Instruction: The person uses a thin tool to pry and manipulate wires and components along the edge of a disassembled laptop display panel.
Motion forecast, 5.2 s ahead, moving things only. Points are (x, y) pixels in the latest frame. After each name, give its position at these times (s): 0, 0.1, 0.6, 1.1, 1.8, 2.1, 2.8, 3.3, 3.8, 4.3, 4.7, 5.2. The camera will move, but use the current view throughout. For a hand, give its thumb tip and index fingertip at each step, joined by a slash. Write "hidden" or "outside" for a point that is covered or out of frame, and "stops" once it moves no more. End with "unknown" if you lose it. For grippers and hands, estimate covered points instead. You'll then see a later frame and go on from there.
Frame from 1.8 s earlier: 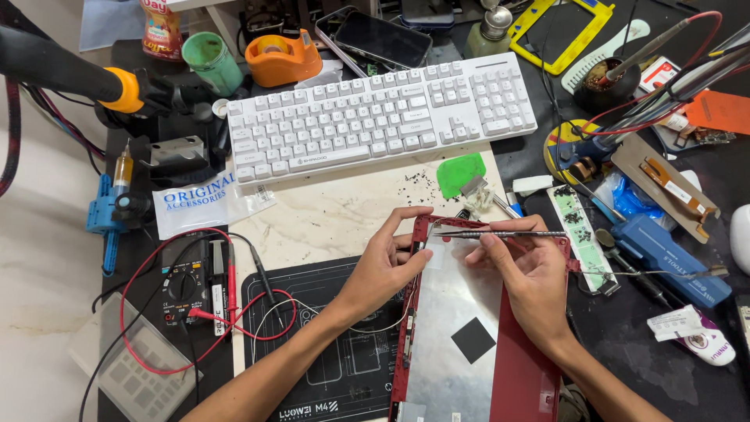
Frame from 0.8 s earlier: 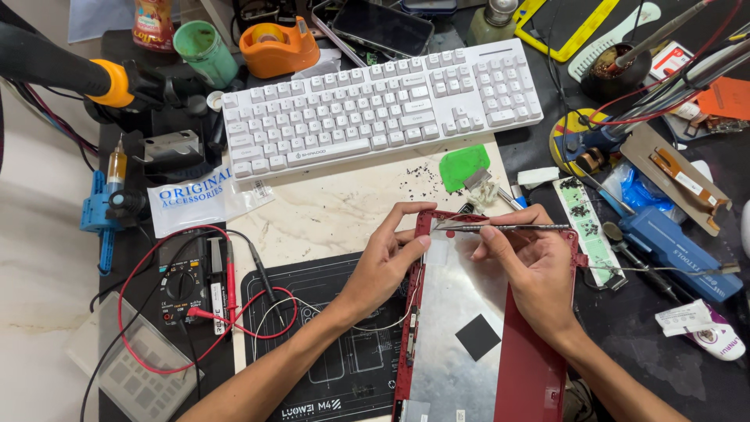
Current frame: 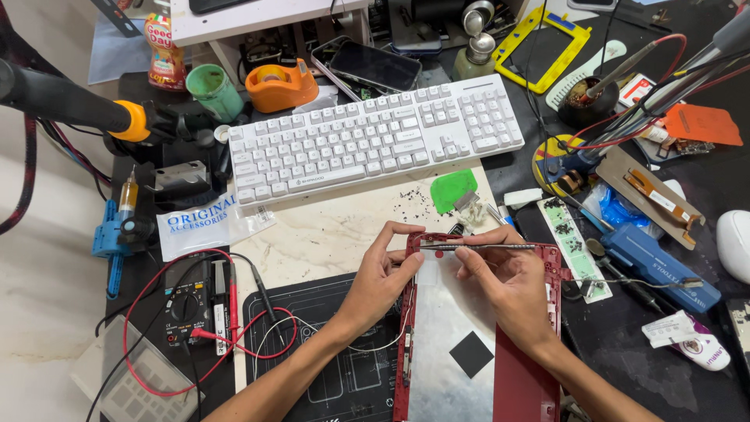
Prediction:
thin metal pry tool: (478, 246) (478, 248) (485, 264) (484, 260) (481, 261) (481, 263) (485, 261) (484, 264) (477, 268) (480, 261) (478, 262) (472, 264)
left hand: (422, 257)/(423, 233) (421, 257)/(424, 234) (419, 256)/(425, 245) (420, 254)/(425, 246) (417, 251)/(421, 251) (417, 250)/(419, 251) (392, 248)/(421, 244) (391, 251)/(421, 245) (405, 253)/(425, 248) (404, 250)/(425, 249) (404, 252)/(425, 251) (408, 250)/(420, 256)
right hand: (463, 255)/(465, 246) (462, 256)/(465, 247) (472, 271)/(475, 254) (470, 267)/(469, 251) (469, 272)/(470, 255) (468, 273)/(467, 256) (471, 271)/(476, 255) (470, 273)/(476, 257) (463, 277)/(465, 260) (463, 269)/(468, 255) (461, 272)/(466, 258) (455, 274)/(459, 259)

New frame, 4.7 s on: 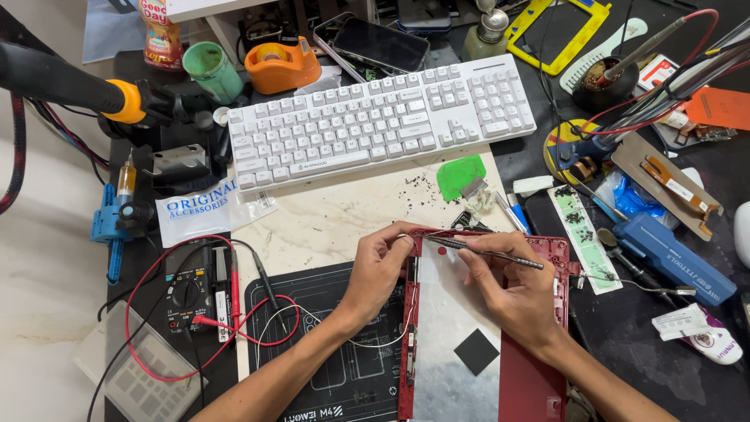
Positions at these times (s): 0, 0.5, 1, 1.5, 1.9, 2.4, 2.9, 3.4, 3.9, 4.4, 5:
thin metal pry tool: (484, 251) (478, 252) (489, 263) (494, 264) (493, 266) (489, 265) (487, 264) (479, 271) (479, 267) (480, 269) (480, 263)
red laptop display panel: (483, 331) (484, 328) (481, 331) (482, 333) (482, 333) (482, 334) (481, 334) (480, 333) (480, 330) (480, 330) (468, 325)
left hand: (408, 240)/(429, 239) (412, 238)/(425, 245) (414, 239)/(424, 245) (418, 243)/(427, 245) (418, 244)/(426, 245) (417, 245)/(421, 250) (418, 243)/(419, 250) (415, 244)/(413, 252) (418, 243)/(415, 248) (416, 242)/(412, 250) (403, 235)/(401, 244)
right hand: (466, 261)/(472, 247) (460, 262)/(464, 247) (476, 272)/(482, 254) (479, 270)/(483, 255) (478, 271)/(482, 255) (474, 270)/(476, 253) (470, 270)/(474, 254) (463, 275)/(466, 261) (462, 272)/(466, 257) (462, 276)/(467, 259) (467, 273)/(472, 255)

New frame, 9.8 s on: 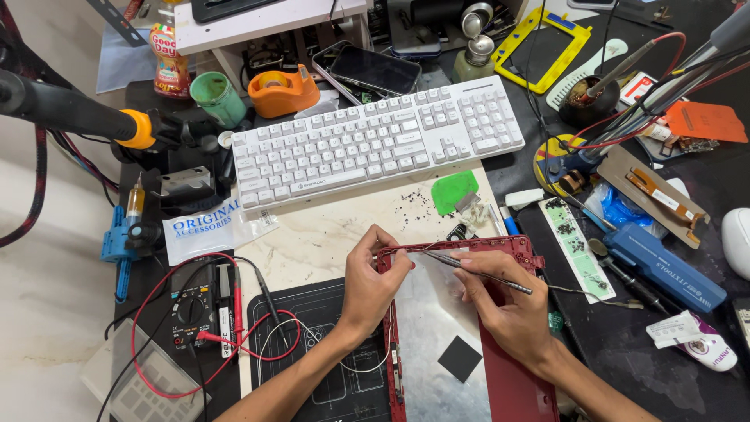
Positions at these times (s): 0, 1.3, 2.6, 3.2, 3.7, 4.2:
thin metal pry tool: (476, 271) (478, 262) (490, 263) (485, 261) (488, 274) (486, 256)
red laptop display panel: (465, 335) (465, 338) (459, 350) stops
left hand: (406, 252)/(398, 256) (408, 253)/(398, 257) (396, 266)/(390, 257) (398, 291)/(401, 262) (398, 299)/(404, 264) (398, 299)/(404, 264)
right hand: (462, 277)/(463, 263) (462, 269)/(464, 259) (473, 272)/(475, 257) (473, 271)/(472, 254) (471, 276)/(471, 261) (473, 264)/(471, 248)

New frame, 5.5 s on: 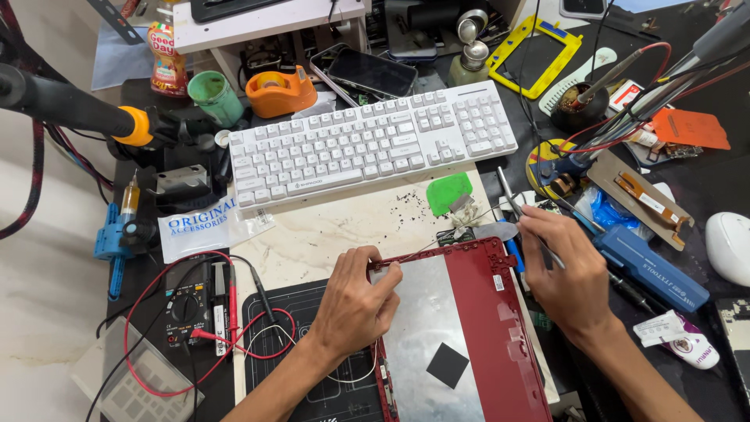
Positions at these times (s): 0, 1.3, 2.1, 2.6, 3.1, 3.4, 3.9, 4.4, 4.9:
thin metal pry tool: (530, 225) (605, 196) (463, 271) (458, 272) (460, 268) (457, 266) (458, 267) (459, 266) (467, 270)
right hand: (523, 230)/(528, 221) (577, 202)/(589, 192) (456, 280)/(453, 263) (452, 280)/(447, 264) (448, 274)/(445, 259) (449, 275)/(446, 260) (451, 277)/(447, 260) (450, 275)/(448, 260) (457, 278)/(458, 261)

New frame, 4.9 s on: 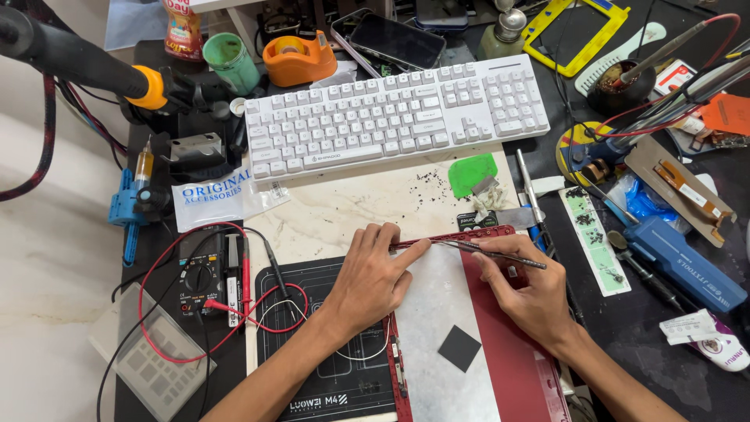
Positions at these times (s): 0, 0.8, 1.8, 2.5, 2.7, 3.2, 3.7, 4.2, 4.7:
thin metal pry tool: (492, 253) (492, 249) (505, 253) (492, 252) (496, 252) (500, 253) (502, 253) (503, 255) (508, 259)
left hand: (405, 273)/(423, 242) (406, 272)/(429, 241) (419, 277)/(438, 239) (437, 259)/(437, 243) (436, 257)/(438, 241) (435, 260)/(442, 238) (434, 259)/(443, 242) (429, 254)/(442, 243) (431, 260)/(446, 241)
right hand: (481, 261)/(483, 244) (481, 259)/(481, 244) (490, 258)/(490, 245) (483, 259)/(482, 245) (484, 259)/(484, 246) (487, 260)/(487, 246) (489, 261)/(490, 246) (488, 260)/(489, 248) (497, 265)/(500, 252)

